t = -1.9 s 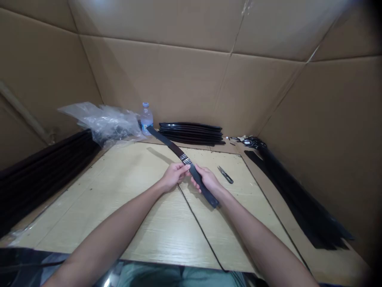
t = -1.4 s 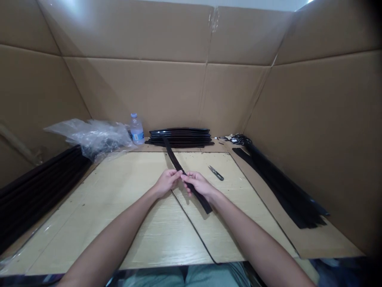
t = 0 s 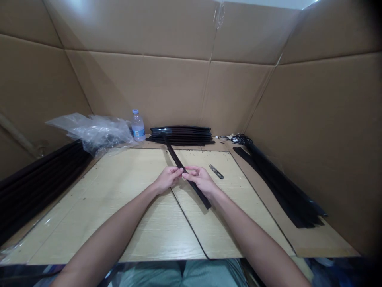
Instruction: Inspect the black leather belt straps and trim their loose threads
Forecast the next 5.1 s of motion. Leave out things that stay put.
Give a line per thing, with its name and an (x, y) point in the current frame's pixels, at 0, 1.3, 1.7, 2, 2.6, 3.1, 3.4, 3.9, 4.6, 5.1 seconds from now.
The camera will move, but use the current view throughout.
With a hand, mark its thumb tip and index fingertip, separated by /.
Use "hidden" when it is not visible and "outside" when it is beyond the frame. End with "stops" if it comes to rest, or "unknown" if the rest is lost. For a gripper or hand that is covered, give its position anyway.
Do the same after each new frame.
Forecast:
right hand: (183, 175)/(185, 170) (185, 170)/(189, 173) (187, 167)/(190, 175) (187, 167)/(188, 175) (187, 166)/(191, 173) (188, 165)/(190, 173) (186, 170)/(187, 172) (183, 178)/(187, 173) (183, 174)/(183, 174) (183, 173)/(182, 170)

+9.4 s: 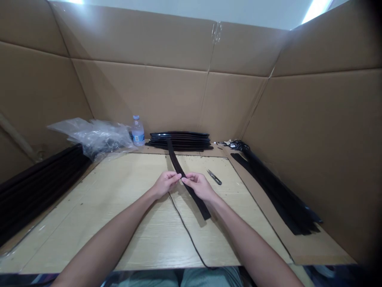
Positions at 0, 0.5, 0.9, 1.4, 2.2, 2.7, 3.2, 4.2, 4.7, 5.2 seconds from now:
black curved strap: (181, 174) (177, 169) (177, 175) (177, 175) (171, 174) (182, 167) (183, 170) (180, 170) (181, 170) (178, 170)
left hand: (181, 175)/(175, 184) (182, 177)/(178, 183) (182, 182)/(183, 185) (181, 183)/(181, 185) (178, 183)/(179, 177) (181, 176)/(180, 178) (183, 177)/(181, 181) (185, 178)/(183, 185) (183, 175)/(179, 182) (184, 176)/(181, 179)
right hand: (182, 180)/(182, 180) (183, 181)/(183, 172) (179, 187)/(176, 179) (176, 188)/(177, 176) (177, 185)/(178, 187) (183, 177)/(188, 178) (184, 178)/(187, 177) (185, 176)/(187, 181) (187, 172)/(188, 183) (182, 182)/(183, 179)

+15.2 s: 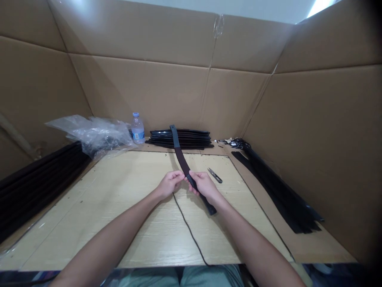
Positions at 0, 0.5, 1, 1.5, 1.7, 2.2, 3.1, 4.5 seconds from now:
left hand: (185, 175)/(185, 181) (187, 178)/(185, 183) (185, 178)/(184, 178) (185, 175)/(180, 179) stops
right hand: (189, 170)/(186, 182) (188, 175)/(189, 187) (185, 178)/(184, 180) (183, 178)/(185, 179) (182, 178)/(187, 177) (184, 177)/(186, 177) (182, 173)/(184, 175) (182, 177)/(186, 179)

